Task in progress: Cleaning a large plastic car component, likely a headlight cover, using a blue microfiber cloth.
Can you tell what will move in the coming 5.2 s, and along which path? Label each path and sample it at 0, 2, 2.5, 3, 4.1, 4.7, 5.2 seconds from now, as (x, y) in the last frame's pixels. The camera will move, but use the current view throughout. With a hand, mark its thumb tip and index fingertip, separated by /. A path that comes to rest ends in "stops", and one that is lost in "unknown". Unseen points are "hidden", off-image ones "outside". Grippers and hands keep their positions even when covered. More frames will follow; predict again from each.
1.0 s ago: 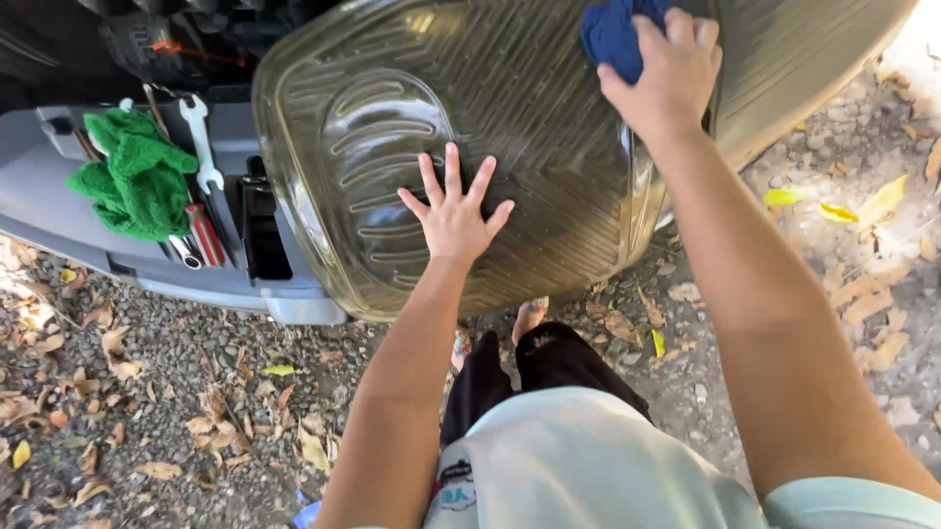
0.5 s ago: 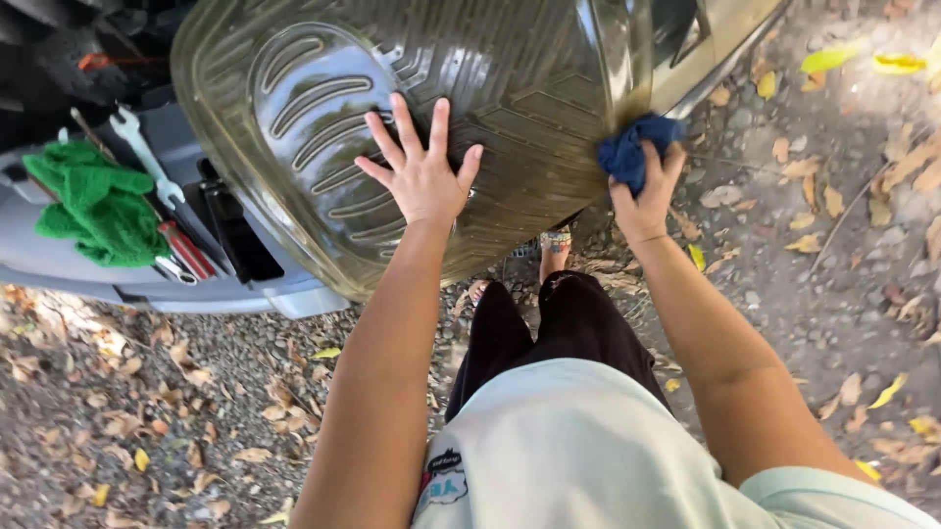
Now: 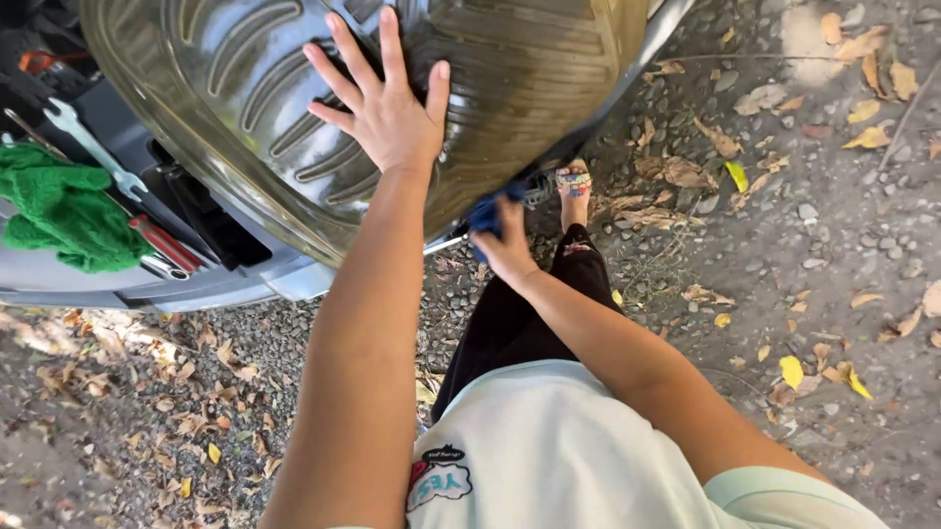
large translucent ribbed floor mat: (375, 88) hidden hidden hidden hidden hidden outside
narrow translucent ribbed floor mat: outside outside outside hidden hidden (383, 134) (397, 130)
blue microfiber cloth: (493, 216) hidden hidden hidden hidden outside (685, 18)
left hand: (442, 58)/(383, 13) outside outside outside outside (429, 189)/(411, 195) (434, 188)/(431, 216)

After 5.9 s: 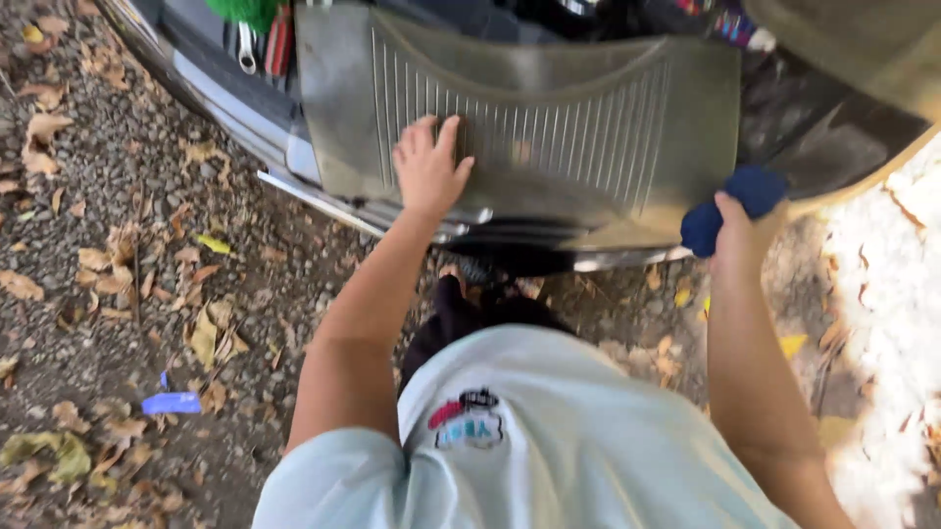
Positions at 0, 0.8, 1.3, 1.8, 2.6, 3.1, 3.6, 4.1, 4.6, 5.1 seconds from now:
narrow translucent ribbed floor mat: (522, 140) (516, 135) (516, 135) (516, 135) (516, 135) (516, 135) (513, 141) (481, 185) (477, 188) (475, 159)
blue microfiber cloth: (731, 209) (488, 135) (530, 164) (512, 163) (460, 131) (471, 178) (662, 240) (655, 257) (622, 273) (638, 155)
left hand: (470, 160)/(453, 118) (447, 178)/(432, 100) (446, 176)/(432, 96) (447, 177)/(432, 99) (435, 172)/(429, 98) (435, 173)/(431, 99) (435, 182)/(424, 106) (435, 205)/(464, 133) (442, 193)/(494, 135) (386, 126)/(441, 72)
right hand: (723, 196)/(760, 181) (503, 173)/(488, 140) (511, 181)/(512, 167) (490, 184)/(490, 172) (434, 165)/(434, 142) (431, 210)/(441, 183) (691, 226)/(697, 234) (667, 238)/(729, 244) (632, 254)/(657, 239) (664, 128)/(683, 125)

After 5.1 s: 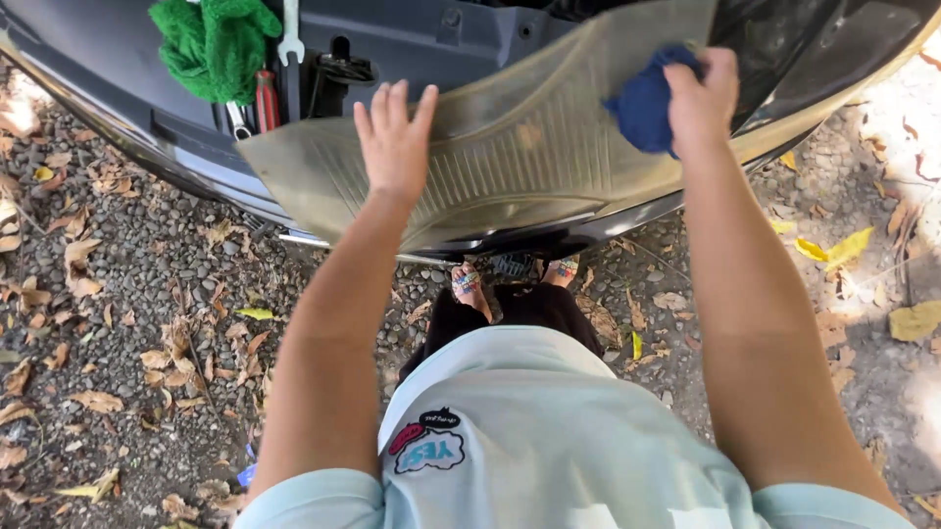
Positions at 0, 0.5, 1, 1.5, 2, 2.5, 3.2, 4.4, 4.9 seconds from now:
narrow translucent ribbed floor mat: (493, 162) (482, 169) (468, 166) stops
blue microfiber cloth: (653, 103) (698, 47) (612, 78) (661, 58) (524, 85) (535, 57) (529, 101) (619, 180) (487, 85)
left hand: (393, 157)/(430, 87) (502, 201)/(499, 117) (497, 201)/(500, 129) (495, 199)/(496, 122) (480, 220)/(472, 149) stops
right hand: (673, 66)/(692, 57) (686, 76)/(697, 70) (688, 29)/outside (644, 70)/(676, 35) (525, 110)/(527, 106) (546, 96)/(536, 53) (520, 133)/(515, 106) (603, 201)/(635, 169) (459, 123)/(465, 92)

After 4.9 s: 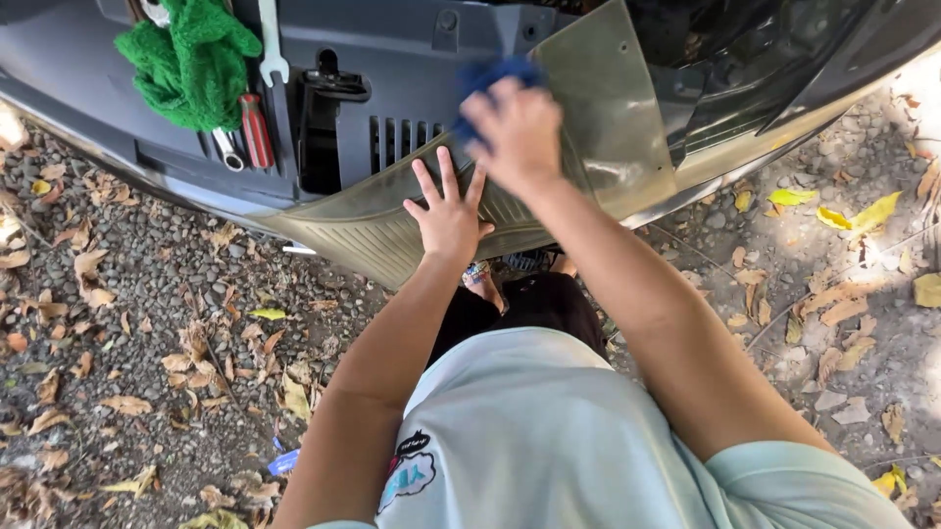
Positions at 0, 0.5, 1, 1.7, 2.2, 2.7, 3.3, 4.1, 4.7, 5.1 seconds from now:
narrow translucent ribbed floor mat: (478, 191) (478, 191) (478, 191) (478, 191) (497, 198) (550, 139) (543, 128) stops
blue microfiber cloth: (496, 96) (645, 164) (501, 61) (618, 271) (596, 291) (687, 228) (613, 98) (475, 71) (403, 70) (539, 222)
left hand: (492, 230)/(481, 162) (492, 229)/(482, 156) (487, 229)/(482, 157) (489, 233)/(484, 158) (406, 197)/(390, 192) (497, 199)/(474, 118) (484, 216)/(462, 136) (482, 218)/(445, 131) (486, 217)/(442, 131) (490, 220)/(454, 134)
right hand: (467, 137)/(472, 105) (636, 178)/(644, 152) (502, 68)/(499, 23) (610, 231)/(632, 209) (615, 209)/(621, 206) (732, 170)/(700, 164) (598, 127)/(617, 83) (504, 124)/(499, 86) (460, 117)/(448, 81) (573, 237)/(574, 205)

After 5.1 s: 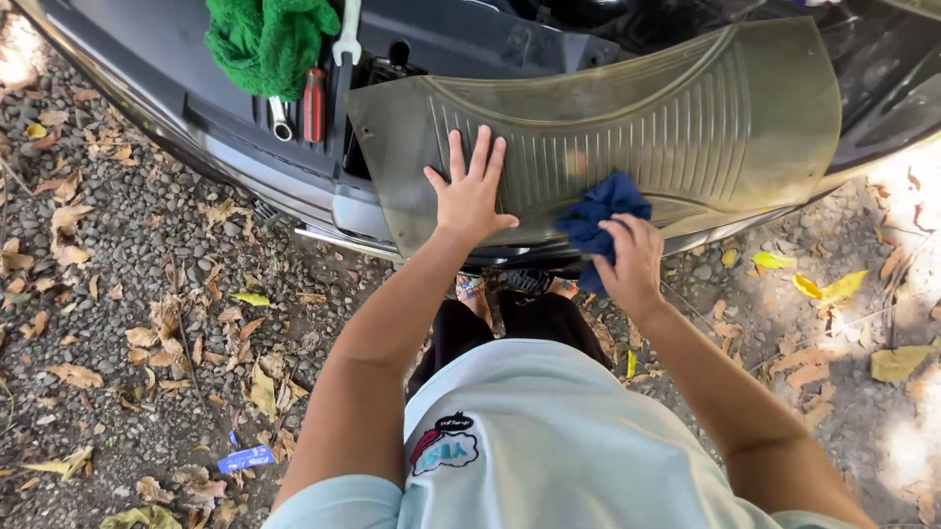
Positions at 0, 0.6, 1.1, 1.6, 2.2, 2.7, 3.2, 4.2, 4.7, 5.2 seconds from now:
narrow translucent ribbed floor mat: (595, 150) (629, 168) (639, 135) (601, 169) (591, 165) stops
blue microfiber cloth: (603, 220) (576, 148) (576, 148) (584, 91) (557, 53) (551, 122) (475, 45) outside (590, 48) (563, 168)
left hand: (518, 227)/(500, 140) (471, 195)/(444, 167) (437, 142)/(417, 115) (610, 164)/(616, 106) (554, 121)/(549, 96) (540, 173)/(538, 169) (460, 128)/(447, 112) (554, 45)/(543, 22) (551, 139)/(558, 118) (525, 218)/(529, 203)
right hand: (596, 254)/(602, 223) (630, 103)/(663, 66) (660, 58)/(691, 56) (638, 137)/(670, 108) (619, 136)/(645, 107) (624, 135)/(649, 107) (623, 135)/(648, 108) (623, 136)/(645, 107) (622, 139)/(646, 112) (619, 138)/(642, 123)

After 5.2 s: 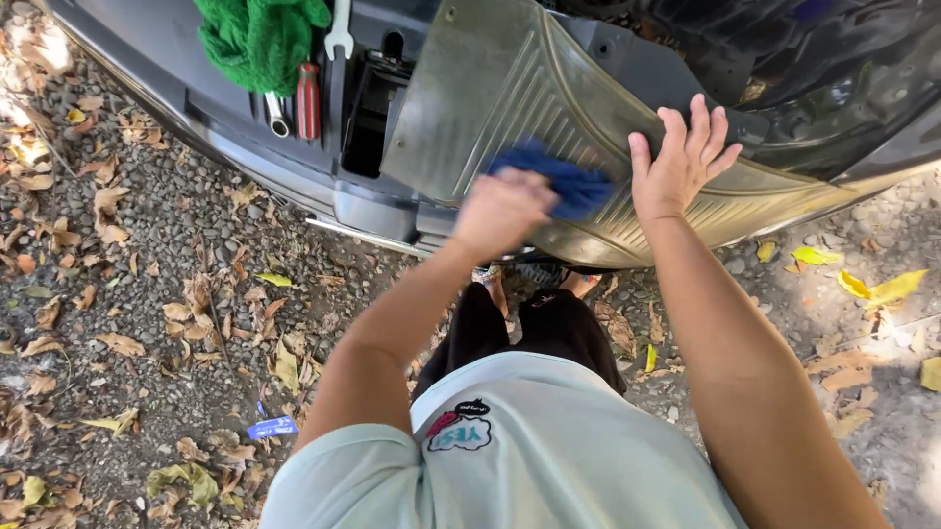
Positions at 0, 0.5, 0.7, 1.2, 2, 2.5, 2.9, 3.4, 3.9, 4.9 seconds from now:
narrow translucent ribbed floor mat: (603, 165) (655, 110) (664, 118) stops
blue microfiber cloth: (548, 179) (512, 128) (543, 117) (621, 18) (632, 149) (614, 150) (507, 153) (643, 155) (569, 182) (570, 197)
left hand: (531, 216)/(535, 201) (536, 157)/(533, 128) (554, 151)/(556, 125) (635, 44)/(641, 18) (636, 189)/(646, 177) (622, 186)/(628, 166) (512, 181)/(516, 164) (653, 211)/(666, 180) (526, 173)/(514, 109) (524, 183)/(514, 102)
right hand: (636, 131)/(662, 115) (672, 10)/outside (708, 91)/(720, 56) (695, 149)/(715, 111) (688, 142)/(713, 110) (696, 145)/(714, 106) (698, 147)/(718, 108) (699, 139)/(717, 104) (567, 179)/(560, 153) (567, 185)/(572, 157)

